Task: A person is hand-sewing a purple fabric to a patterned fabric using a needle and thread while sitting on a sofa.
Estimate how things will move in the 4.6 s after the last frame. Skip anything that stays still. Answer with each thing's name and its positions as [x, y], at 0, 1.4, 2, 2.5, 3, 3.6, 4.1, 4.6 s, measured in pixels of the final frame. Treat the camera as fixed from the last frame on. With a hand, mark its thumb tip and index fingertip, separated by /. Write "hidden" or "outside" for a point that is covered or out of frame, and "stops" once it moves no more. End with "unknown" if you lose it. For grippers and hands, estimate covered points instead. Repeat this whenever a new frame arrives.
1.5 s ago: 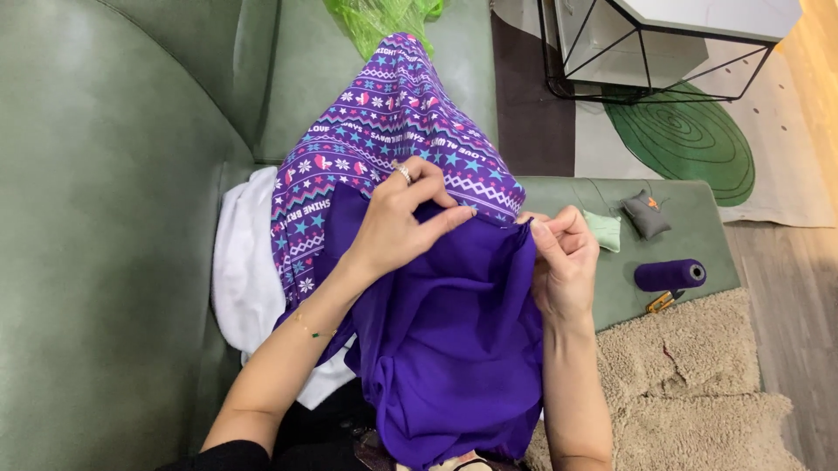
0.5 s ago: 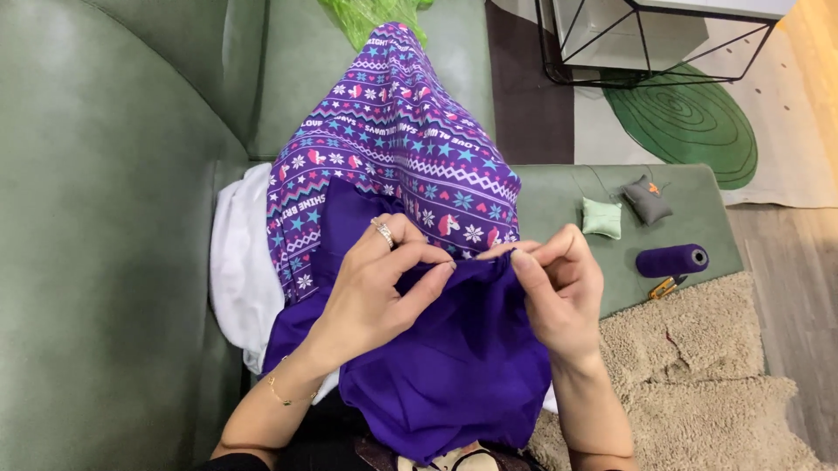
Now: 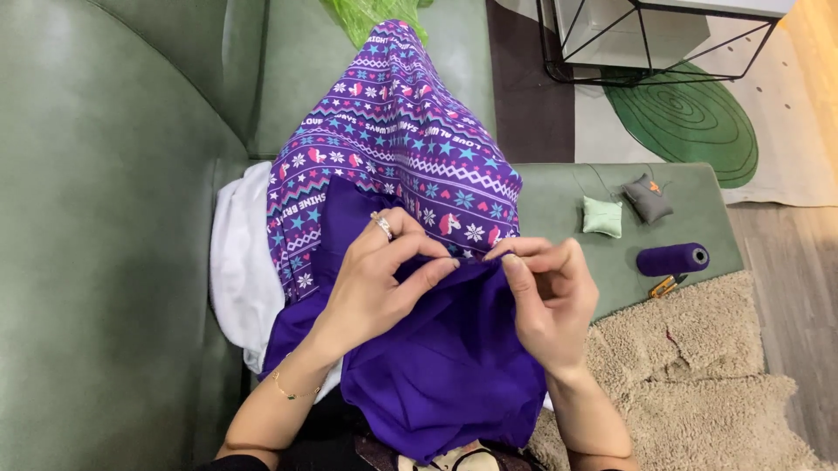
solid purple fabric: [439, 353] [431, 368] [429, 345] [430, 344] [427, 349] [447, 339] [488, 313] [444, 369]
left hand: [454, 262]/[450, 258] [467, 281]/[465, 280] [388, 275]/[380, 282] [380, 265]/[367, 272] [368, 259]/[356, 280] [378, 275]/[358, 270] [161, 203]/[172, 171] [116, 429]/[156, 367]
right hand: [504, 258]/[518, 271] [470, 268]/[481, 265] [699, 364]/[679, 391] unknown

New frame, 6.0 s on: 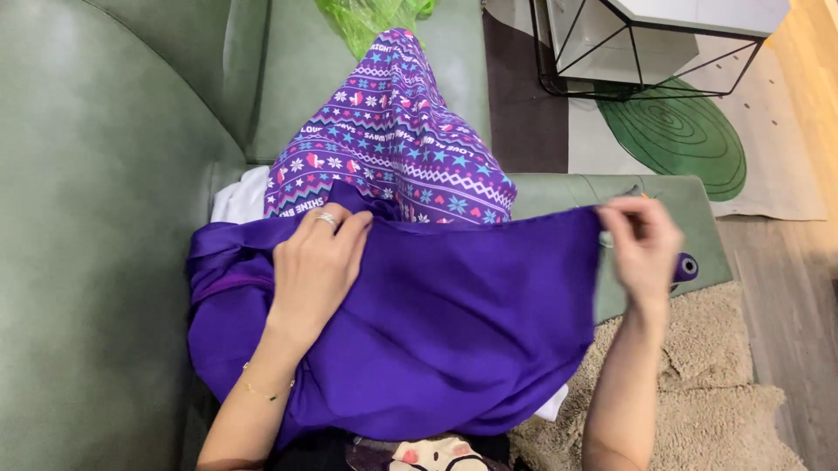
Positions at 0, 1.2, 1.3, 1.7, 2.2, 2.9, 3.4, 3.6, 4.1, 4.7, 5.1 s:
solid purple fabric: [406, 321] [365, 339] [370, 338] [374, 326] [373, 330] [363, 326] [358, 340] [366, 347] [370, 363] [380, 361] [383, 333]
sewing needle with thread: hidden [435, 248] [445, 247] [478, 250] [459, 237] [435, 238] [412, 250] [429, 253] [456, 281] [455, 308] [488, 250]
left hand: [366, 222]/[364, 219] [360, 247]/[373, 247] [361, 245]/[376, 247] [382, 228]/[400, 231] [419, 232]/[407, 216] [409, 233]/[405, 234] [425, 267]/[418, 267] [419, 275]/[414, 275] [455, 303]/[458, 300] [455, 293]/[458, 293] [405, 239]/[432, 228]
right hand: [605, 208]/[608, 205] [443, 251]/[478, 250] [454, 252]/[490, 251] [488, 257]/[516, 255] [486, 233]/[474, 236] [451, 234]/[445, 239] [430, 243]/[424, 253] [449, 246]/[439, 253] [475, 287]/[490, 299] [479, 304]/[498, 307] [514, 247]/[529, 259]

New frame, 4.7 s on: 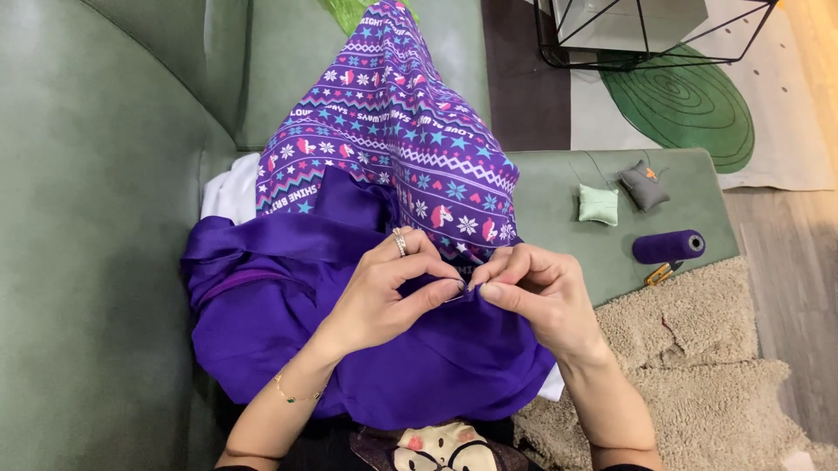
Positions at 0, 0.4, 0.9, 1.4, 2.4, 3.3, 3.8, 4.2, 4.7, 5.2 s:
solid purple fabric: [380, 356] [382, 326] [382, 322] [388, 316] [382, 320] [378, 330] [383, 320] stops
sewing needle with thread: [457, 298] [489, 235] [506, 225] [508, 216] [525, 228] [460, 271] [480, 250] [494, 234] [512, 215] [512, 211]
left hand: [456, 284]/[459, 284] [402, 227]/[430, 215] [424, 213]/[431, 201] [428, 199]/[445, 202] [458, 230]/[450, 224] [464, 248]/[454, 249] [421, 211]/[447, 199] [423, 212]/[445, 200] [430, 211]/[446, 201] [434, 198]/[448, 203]
right hand: [481, 293]/[502, 296] [517, 232]/[533, 244] [535, 224]/[548, 236] [541, 219]/[552, 232] [530, 233]/[544, 248] [492, 260]/[512, 270] [528, 216]/[543, 228] [534, 213]/[547, 226] [546, 213]/[561, 228] [544, 207]/[557, 221]

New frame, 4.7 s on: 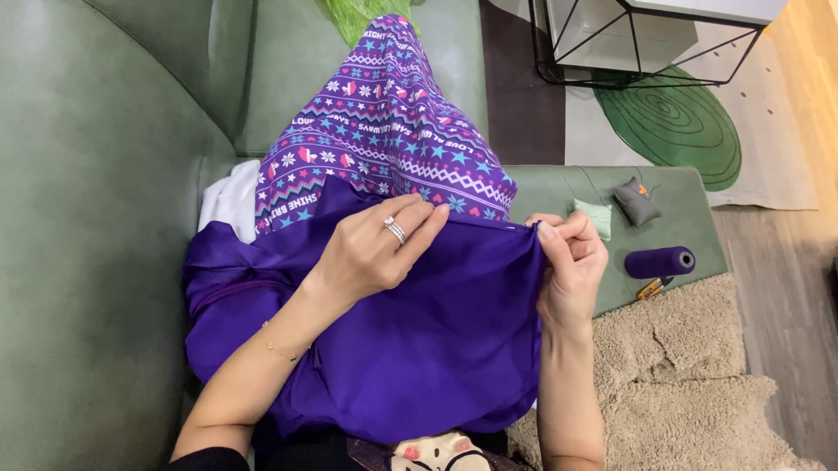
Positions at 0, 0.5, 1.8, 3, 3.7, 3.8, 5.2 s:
solid purple fabric: [380, 327] [382, 325] [373, 354] [373, 349] [346, 318] [337, 317] [374, 333]
left hand: [431, 220]/[447, 211] [435, 208]/[449, 213] [444, 276]/[444, 274] [447, 274]/[452, 276] [458, 291]/[456, 292] [456, 285]/[454, 288] [414, 249]/[425, 245]
right hand: [543, 225]/[557, 240] [541, 219]/[553, 233] [507, 258]/[519, 272] [493, 268]/[506, 279] [476, 286]/[480, 289] [491, 316]/[490, 318] [589, 465]/[581, 466]

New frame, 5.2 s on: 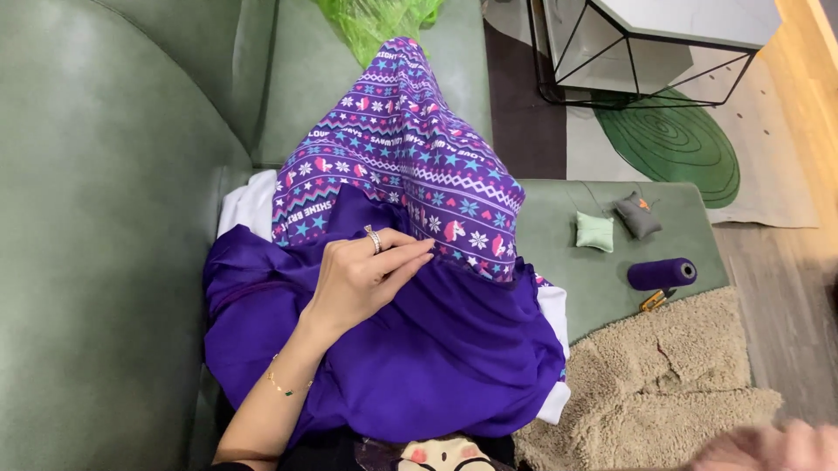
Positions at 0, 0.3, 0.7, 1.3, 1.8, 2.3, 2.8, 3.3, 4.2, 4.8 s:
solid purple fabric: [386, 334] [379, 358] [408, 331] [392, 333] [390, 329] [390, 329] [390, 331] [392, 334] [394, 349] [399, 363]
sewing needle with thread: hidden hidden hidden hidden [449, 256] [489, 260] [474, 248] [456, 246] [446, 260] [450, 290]
left hand: [425, 253]/[436, 249] [453, 286]/[465, 280] [425, 249]/[446, 217] [391, 233]/[420, 226] [404, 230]/[414, 230] [406, 221]/[418, 230] [428, 231]/[420, 222] [418, 242]/[412, 242] [440, 271]/[434, 273] [448, 291]/[453, 287]
right hand: [595, 462]/[588, 463] [489, 313]/[496, 313] [634, 230]/[643, 238] [506, 249]/[505, 247] [461, 263]/[502, 263] [496, 266]/[530, 270] [497, 249]/[489, 249] [478, 243]/[468, 249] [473, 253]/[466, 258] [486, 286]/[503, 298]

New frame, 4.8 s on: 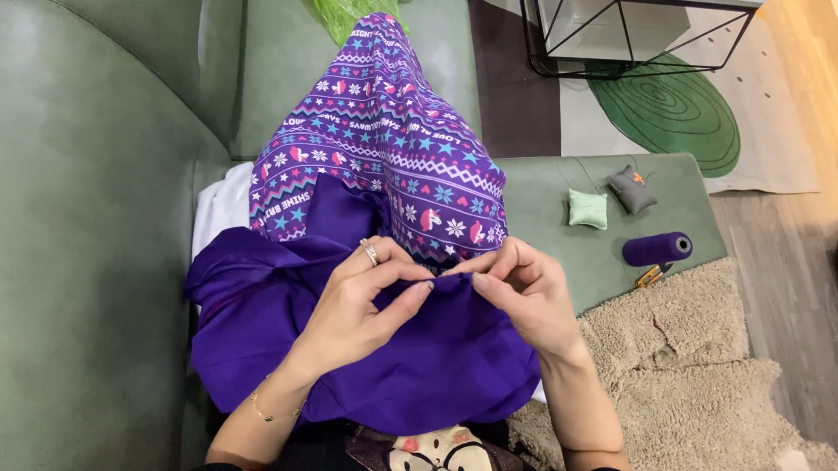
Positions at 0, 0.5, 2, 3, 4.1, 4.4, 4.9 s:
solid purple fabric: [380, 360] [379, 362] [388, 323] [392, 317] [388, 323] [389, 331] [385, 354]
sewing needle with thread: [433, 281] [438, 303] [508, 222] [506, 216] [476, 228] [497, 230] hidden
left hand: [427, 284]/[433, 279] [437, 289]/[444, 285] [425, 208]/[437, 207] [414, 198]/[432, 196] [452, 201]/[433, 189] [445, 224]/[439, 219] [442, 280]/[441, 279]
right hand: [469, 276]/[487, 287] [462, 288]/[480, 292] [520, 223]/[532, 236] [524, 218]/[537, 230] [507, 225]/[521, 235] [512, 233]/[529, 249] [491, 266]/[500, 281]

